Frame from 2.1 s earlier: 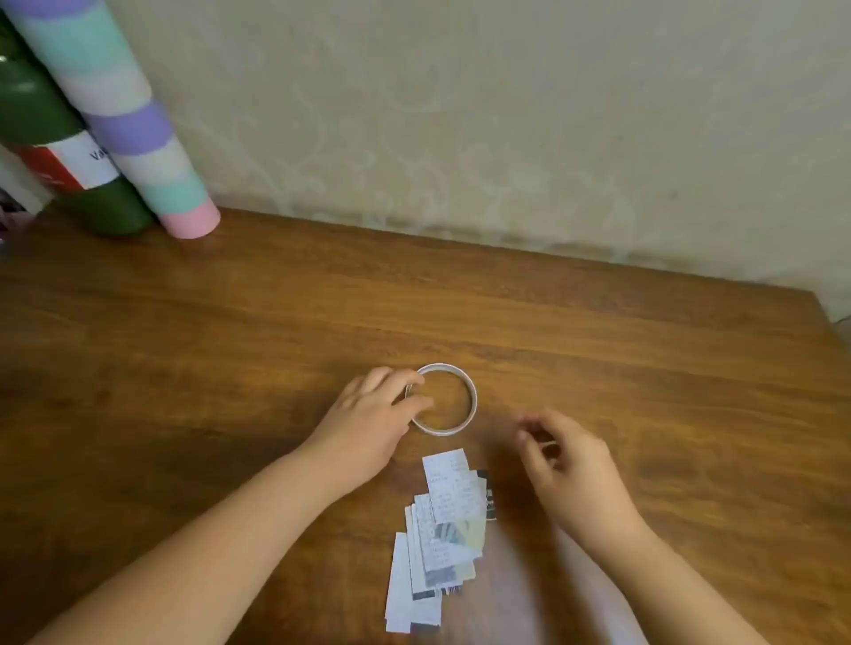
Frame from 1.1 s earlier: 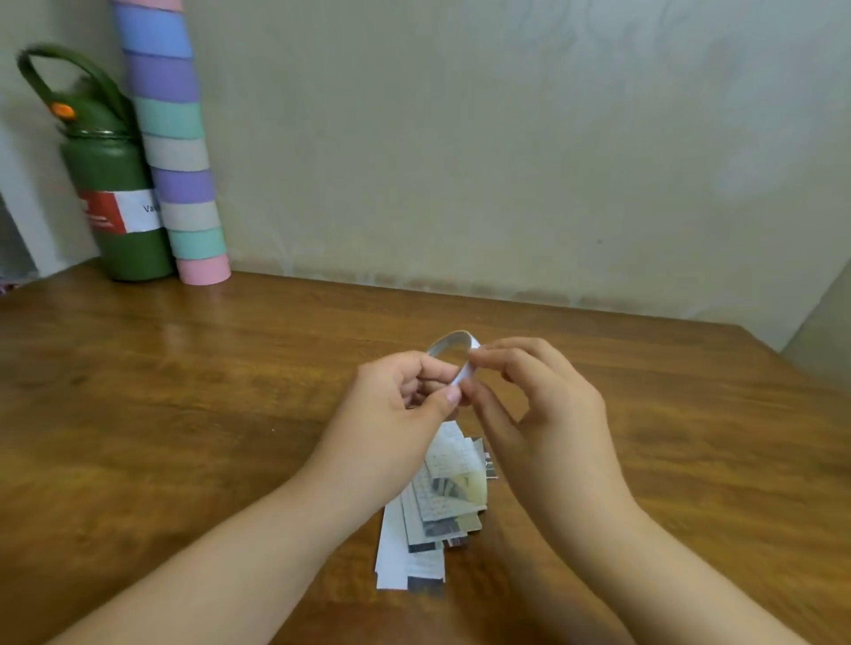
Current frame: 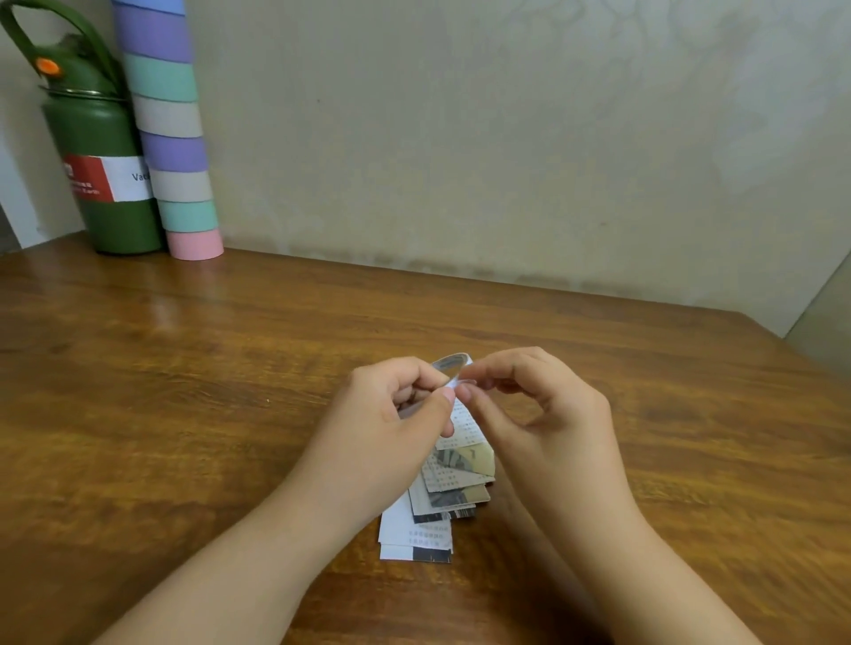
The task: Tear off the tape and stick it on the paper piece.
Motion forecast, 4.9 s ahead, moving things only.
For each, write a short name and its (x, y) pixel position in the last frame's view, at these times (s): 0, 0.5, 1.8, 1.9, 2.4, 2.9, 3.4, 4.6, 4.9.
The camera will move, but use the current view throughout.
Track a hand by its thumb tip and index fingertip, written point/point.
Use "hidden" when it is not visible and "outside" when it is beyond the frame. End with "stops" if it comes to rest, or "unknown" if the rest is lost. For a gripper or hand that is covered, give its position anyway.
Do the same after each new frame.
white tape roll: (439, 379) (436, 386) (334, 348) (321, 355) (290, 372) (280, 388) stops
small piece of tape: hidden hidden (472, 360) (463, 365) (467, 360) (461, 354) (448, 359) (478, 372) (482, 373)
left hand: (453, 386)/(470, 402) (451, 385)/(466, 406) (367, 353)/(371, 362) (351, 351)/(353, 357) (326, 376)/(318, 363) (457, 401)/(481, 363) (434, 390)/(466, 375) (445, 356)/(499, 374) (449, 359)/(501, 373)
right hand: (460, 387)/(462, 374) (457, 390)/(460, 383) (499, 368)/(461, 360) (492, 372)/(448, 365) (499, 369)/(451, 360) (501, 374)/(447, 355) (491, 388)/(448, 350) (488, 384)/(487, 374) (490, 384)/(486, 378)

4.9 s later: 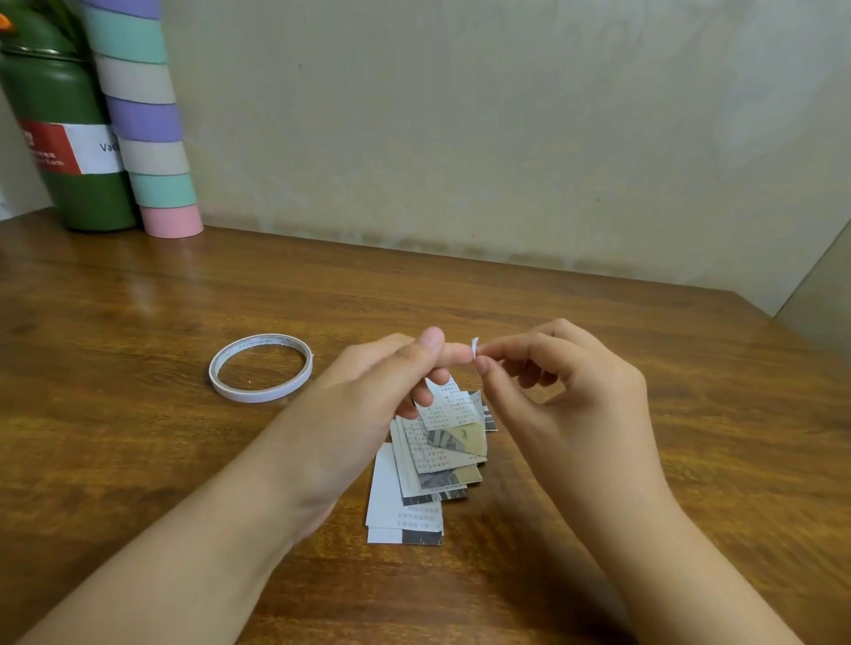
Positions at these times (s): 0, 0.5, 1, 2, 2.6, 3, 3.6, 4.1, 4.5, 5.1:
small piece of tape: (475, 348) (475, 355) (464, 356) (473, 356) (470, 354) (469, 354) (475, 355) (473, 358) (458, 358) (445, 363)
small white tape backing: hidden hidden hidden hidden hidden hidden hidden (478, 355) (496, 347) (565, 406)
left hand: (439, 331)/(494, 347) (466, 367)/(499, 360) (451, 365)/(485, 354) (455, 372)/(493, 359) (455, 369)/(489, 358) (454, 372)/(487, 355) (453, 367)/(490, 356) (451, 367)/(488, 357) (432, 360)/(471, 360) (415, 367)/(454, 370)
right hand: (482, 361)/(478, 354) (471, 371)/(469, 369) (462, 376)/(458, 370) (469, 376)/(464, 376) (469, 367)/(463, 371) (462, 377)/(463, 367) (476, 368)/(476, 379) (482, 365)/(481, 377) (502, 348)/(502, 370) (576, 381)/(563, 377)

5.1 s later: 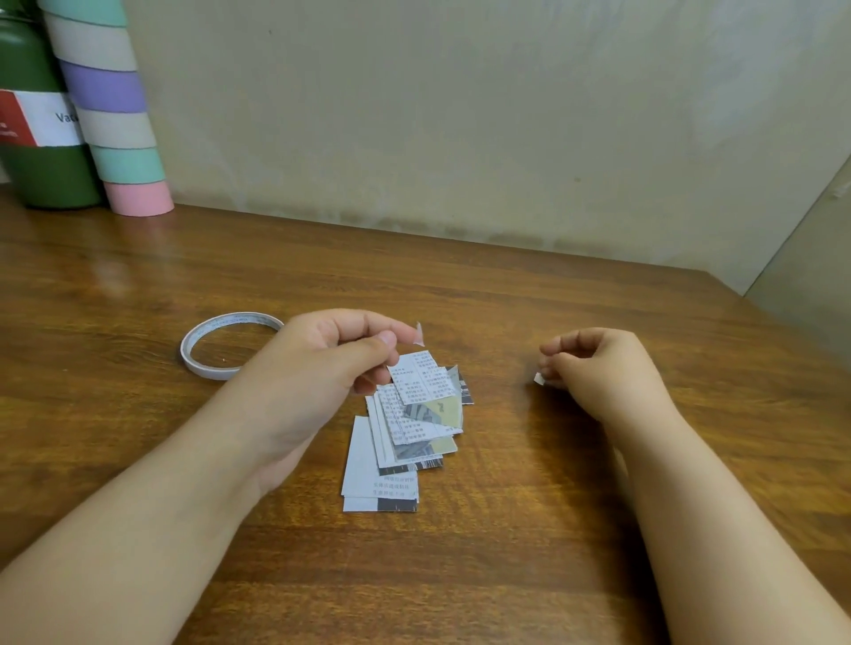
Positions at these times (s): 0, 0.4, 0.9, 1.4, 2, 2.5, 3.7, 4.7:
small piece of tape: (419, 335) (424, 347) (391, 330) (382, 323) (376, 322) (372, 320) (399, 357) (412, 406)
stack of newspaper pieces: (402, 446) (402, 446) (395, 440) (420, 377) (426, 368) stops
paper piece with small print: (420, 378) (420, 378) (407, 370) (422, 363) (437, 357) (430, 382) (402, 438) (402, 438)
left hand: (390, 340)/(428, 342) (394, 332)/(437, 363) (362, 320)/(399, 338) (357, 315)/(390, 331) (356, 315)/(382, 328) (354, 313)/(378, 325) (371, 287)/(410, 360) (391, 322)/(403, 339)
right hand: (551, 355)/(538, 351) (447, 339)/(413, 328) (374, 466)/(379, 359) (405, 394)/(410, 334) (467, 355)/(457, 357) (439, 388)/(456, 389) (408, 363)/(389, 351) (451, 393)/(406, 413)

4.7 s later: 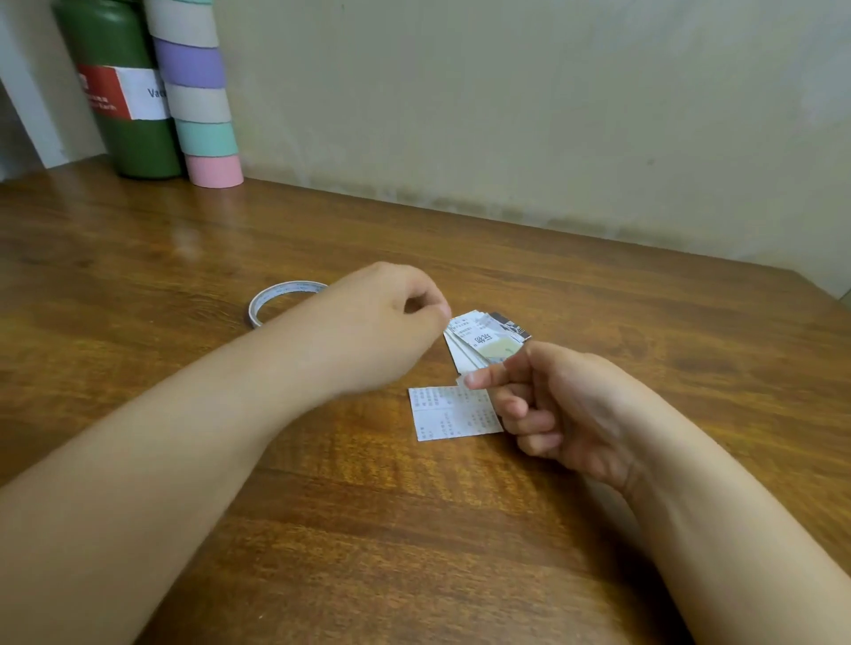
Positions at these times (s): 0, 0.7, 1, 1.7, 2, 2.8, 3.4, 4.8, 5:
small piece of tape: (463, 383) (448, 402) (445, 407) (449, 409) (450, 408) (449, 409) hidden hidden hidden
paper piece with large characters and green picture: (493, 343) (493, 343) (493, 343) (493, 343) (493, 343) (493, 343) (485, 341) (490, 365) (488, 358)
left hand: (450, 296)/(460, 314) (429, 413)/(430, 418) (431, 425)/(432, 428) (435, 431)/(450, 420) (437, 422)/(452, 418) (437, 427)/(449, 420) (435, 433)/(452, 420) (432, 432)/(438, 435) (427, 435)/(428, 436)
right hand: (503, 374)/(457, 389) (488, 391)/(445, 412) (485, 392)/(444, 415) (487, 390)/(450, 419) (483, 390)/(453, 414) (484, 397)/(446, 410) (508, 361)/(486, 369) (502, 366)/(489, 376) (500, 346)/(488, 377)

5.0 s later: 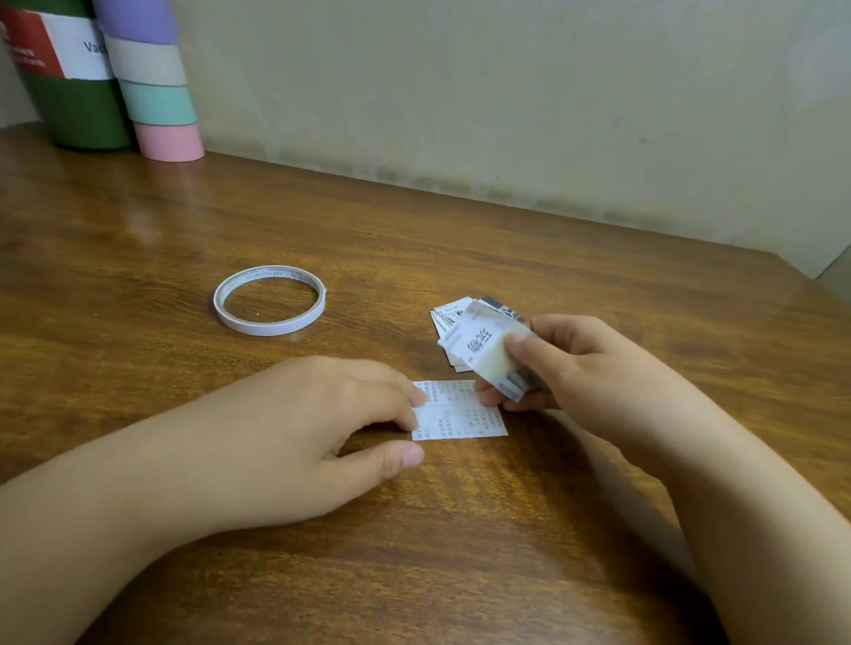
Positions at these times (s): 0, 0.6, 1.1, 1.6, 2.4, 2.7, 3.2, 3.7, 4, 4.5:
paper piece with small print: (457, 410) hidden hidden hidden hidden hidden hidden hidden (428, 323) (406, 313)
paper piece with large characters and green picture: (491, 350) (459, 412) (456, 412) (455, 411) (456, 413) (455, 412) (453, 410) (454, 403) (458, 363) (433, 355)
left hand: (430, 441)/(426, 438) (414, 438)/(419, 452) (417, 439)/(407, 448) (398, 430)/(415, 442) (413, 438)/(432, 441) (418, 434)/(432, 448) (410, 432)/(424, 445) (412, 429)/(423, 441) (441, 385)/(396, 345) (403, 335)/(407, 344)
right hand: (501, 336)/(488, 370) (457, 388)/(481, 405) (452, 393)/(474, 399) (451, 392)/(473, 398) (448, 391)/(476, 399) (450, 392)/(475, 399) (448, 421)/(471, 395) (448, 392)/(479, 398) (461, 361)/(492, 371) (456, 340)/(477, 358)

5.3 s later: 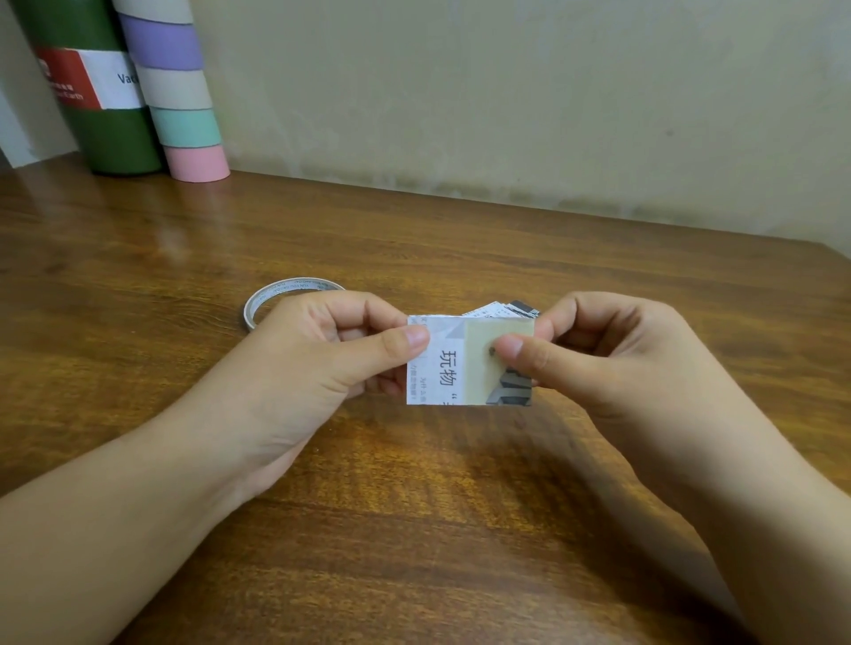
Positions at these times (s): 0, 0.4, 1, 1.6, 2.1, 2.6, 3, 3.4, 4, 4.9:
paper piece with large characters and green picture: (469, 360) (470, 358) (468, 357) (468, 356) (469, 355) (472, 357) (471, 356) (492, 373) (473, 411) (466, 416)
left hand: (437, 346)/(436, 352) (435, 342)/(438, 350) (429, 334)/(436, 345) (430, 335)/(439, 346) (430, 336)/(443, 346) (433, 340)/(444, 351) (432, 338)/(436, 349) (456, 349)/(465, 363) (432, 400)/(425, 412) (445, 420)/(435, 419)
right hand: (492, 346)/(517, 360) (501, 333)/(528, 361) (499, 336)/(530, 358) (499, 332)/(530, 354) (502, 320)/(529, 351) (502, 316)/(527, 350) (498, 328)/(538, 344) (436, 361)/(455, 383) (469, 385)/(535, 421) (470, 380)/(508, 398)

